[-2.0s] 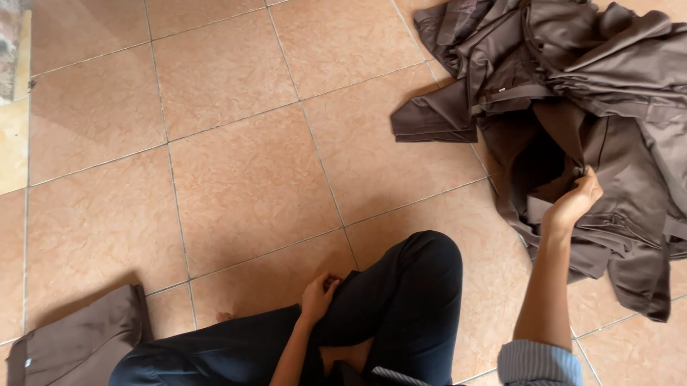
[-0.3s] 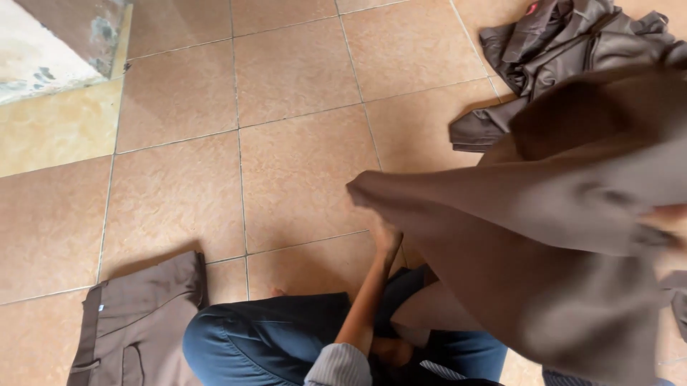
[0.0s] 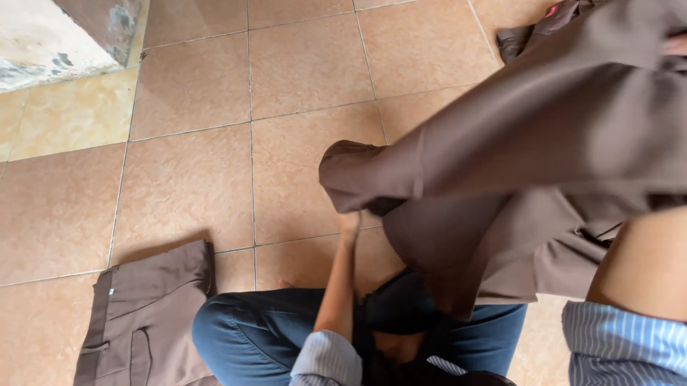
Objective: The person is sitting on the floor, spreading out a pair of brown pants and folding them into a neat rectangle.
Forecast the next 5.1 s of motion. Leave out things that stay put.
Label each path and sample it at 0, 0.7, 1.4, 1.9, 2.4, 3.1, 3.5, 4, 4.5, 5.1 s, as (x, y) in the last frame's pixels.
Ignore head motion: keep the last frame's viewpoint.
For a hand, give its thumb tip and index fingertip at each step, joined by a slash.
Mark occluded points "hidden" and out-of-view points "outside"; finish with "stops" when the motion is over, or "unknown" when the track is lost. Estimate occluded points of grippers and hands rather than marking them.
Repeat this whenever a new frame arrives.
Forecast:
brown pants: (515, 172) (398, 207) (420, 193) (432, 198) (437, 199) (403, 201) (404, 198) (406, 221) (405, 200) (422, 180)
left hand: (339, 188)/(326, 178) (298, 195)/(291, 188) (299, 211)/(270, 234) (365, 202)/(353, 181) (361, 239)/(355, 213) (253, 149)/(269, 145) (271, 173)/(274, 175) (336, 270)/(317, 229) (308, 231)/(292, 223) (284, 190)/(276, 171)
right hand: (629, 100)/(629, 94) (459, 249)/(455, 240) (456, 165)/(469, 149) (386, 201)/(389, 199) (438, 217)/(452, 199) (425, 229)/(421, 217) (454, 214)/(457, 189) (396, 182)/(408, 171) (419, 145)/(430, 131) (496, 124)/(505, 109)

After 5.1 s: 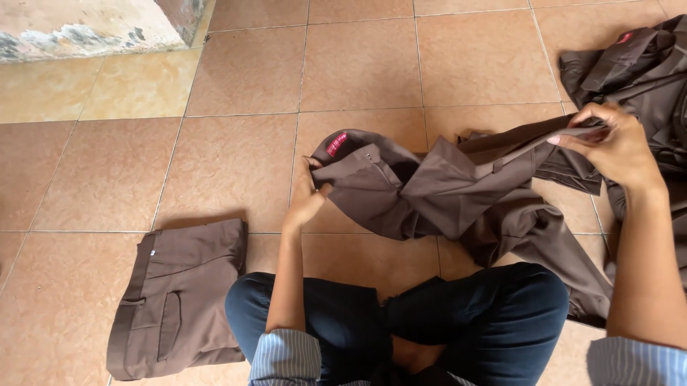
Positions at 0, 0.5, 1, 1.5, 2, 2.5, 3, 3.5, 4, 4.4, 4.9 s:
brown pants: (467, 193) (465, 209) (468, 225) (471, 226) (488, 219) (479, 219) (512, 146) (455, 203) (481, 207) (466, 193) (445, 132)
left hand: (325, 186)/(320, 166) (389, 182)/(379, 170) (406, 221)/(396, 202) (396, 214)/(401, 209) (420, 261)/(420, 231) (370, 206)/(384, 188) (394, 130)/(373, 107) (332, 195)/(321, 181) (367, 149)/(355, 153) (387, 119)/(369, 116) (293, 49)/(323, 69)
right hand: (558, 144)/(571, 129) (464, 172)/(477, 159) (401, 257)/(412, 226) (423, 271)/(437, 251) (434, 246)/(436, 251) (545, 161)/(553, 163) (645, 75)/(677, 44) (474, 229)/(486, 211) (415, 170)/(438, 160) (392, 206)/(413, 204) (465, 176)/(471, 177)

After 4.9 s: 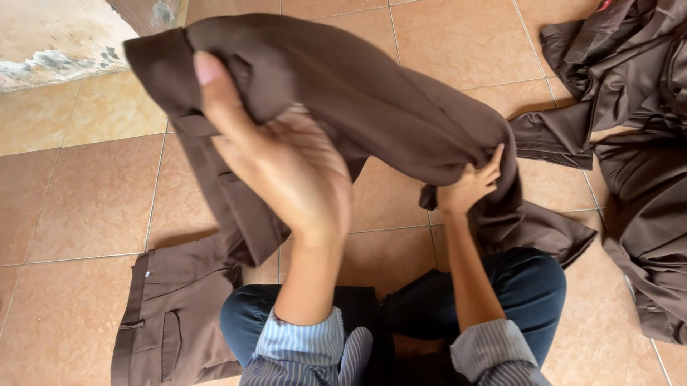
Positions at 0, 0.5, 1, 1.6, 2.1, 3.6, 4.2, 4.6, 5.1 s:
brown pants: (419, 129) (441, 129) (405, 107) (390, 194) (390, 200) (360, 203) (363, 197) (368, 198) (372, 198)
left hand: (218, 77)/(258, 91) (189, 104)/(190, 106) (193, 155)/(203, 140) (273, 248)/(277, 249) (338, 233)/(334, 257) (286, 186)/(284, 195) (395, 230)/(386, 223) (424, 241)/(413, 236) (442, 239)/(437, 232)
right hand: (452, 166)/(458, 167) (586, 141)/(585, 124) (528, 143)/(538, 129) (444, 213)/(450, 211) (444, 238)/(439, 227) (522, 150)/(531, 144) (455, 203)/(457, 198) (462, 194)/(465, 190) (453, 203)/(457, 199)

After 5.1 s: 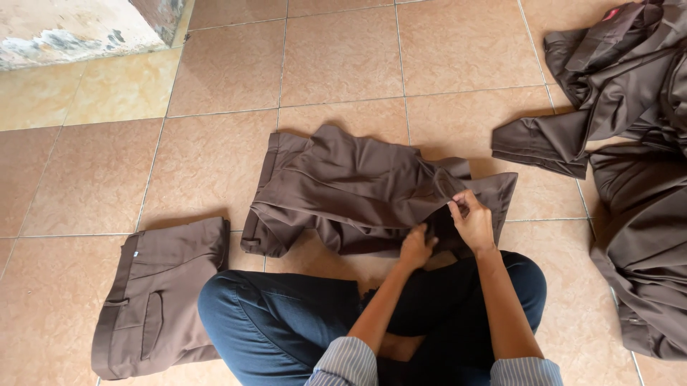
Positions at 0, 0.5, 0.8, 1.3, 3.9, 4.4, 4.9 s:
brown pants: (370, 193) (365, 197) (362, 194) (355, 193) (435, 169) (428, 151) (396, 180)
left hand: (438, 239)/(433, 232) (437, 223)/(440, 222) (430, 213)/(434, 210) (438, 214)/(434, 210) (261, 233)/(245, 210) (184, 169)/(183, 164) (242, 223)/(252, 213)
right hand: (452, 203)/(455, 199) (444, 205)/(447, 201) (440, 213)/(442, 210) (440, 222)/(449, 217) unknown

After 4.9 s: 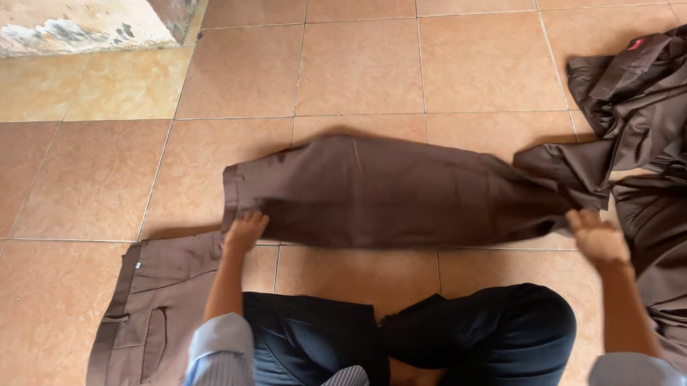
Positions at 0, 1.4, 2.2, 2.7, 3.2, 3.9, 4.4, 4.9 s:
brown pants: (408, 193) (424, 215) (421, 215) (428, 215) (428, 217) (428, 223) (414, 218) (421, 218)
left hand: (247, 228)/(258, 219) (304, 245)/(280, 224) (305, 246)/(282, 220) (244, 242)/(245, 276) (261, 230)/(247, 246) (295, 213)/(288, 212) (256, 213)/(255, 212) (238, 215)/(228, 217)
right hand: (582, 223)/(580, 214) (644, 218)/(659, 229) (557, 240)/(570, 225) (451, 219)/(466, 200) (437, 215)/(452, 193) (319, 209)/(316, 204) (293, 201)/(301, 172) (327, 247)/(316, 241)

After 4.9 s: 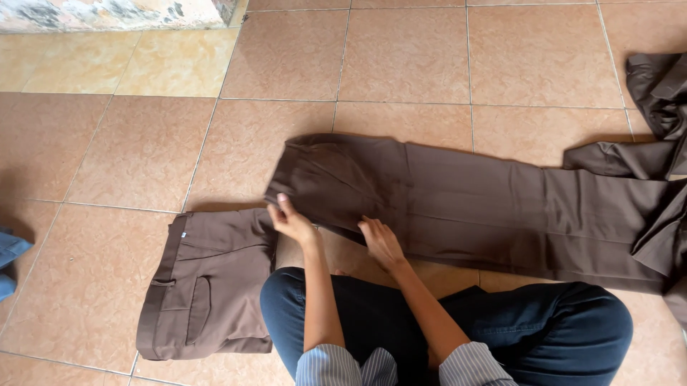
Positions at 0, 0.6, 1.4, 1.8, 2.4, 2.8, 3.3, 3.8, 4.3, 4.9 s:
brown pants: (472, 209) (464, 208) (456, 206) (454, 210) (458, 204) (437, 205) (455, 207) (471, 210) (452, 209) (447, 207)
left hand: (283, 193)/(272, 194) (293, 216)/(279, 223) (380, 233)/(380, 235) (365, 234)/(360, 241) (291, 193)/(298, 195) (257, 195)/(245, 205) (280, 224)/(283, 231) (313, 209)/(286, 224) (438, 230)/(412, 207) (462, 236)/(438, 208)
right hand: (369, 232)/(359, 225) (386, 247)/(383, 241) (403, 250)/(402, 241) (439, 251)/(443, 245) (440, 250)/(442, 245) (433, 253)/(431, 251) (478, 256)/(475, 259) (500, 259)/(502, 258) (598, 250)/(614, 256) (633, 259)/(661, 262)

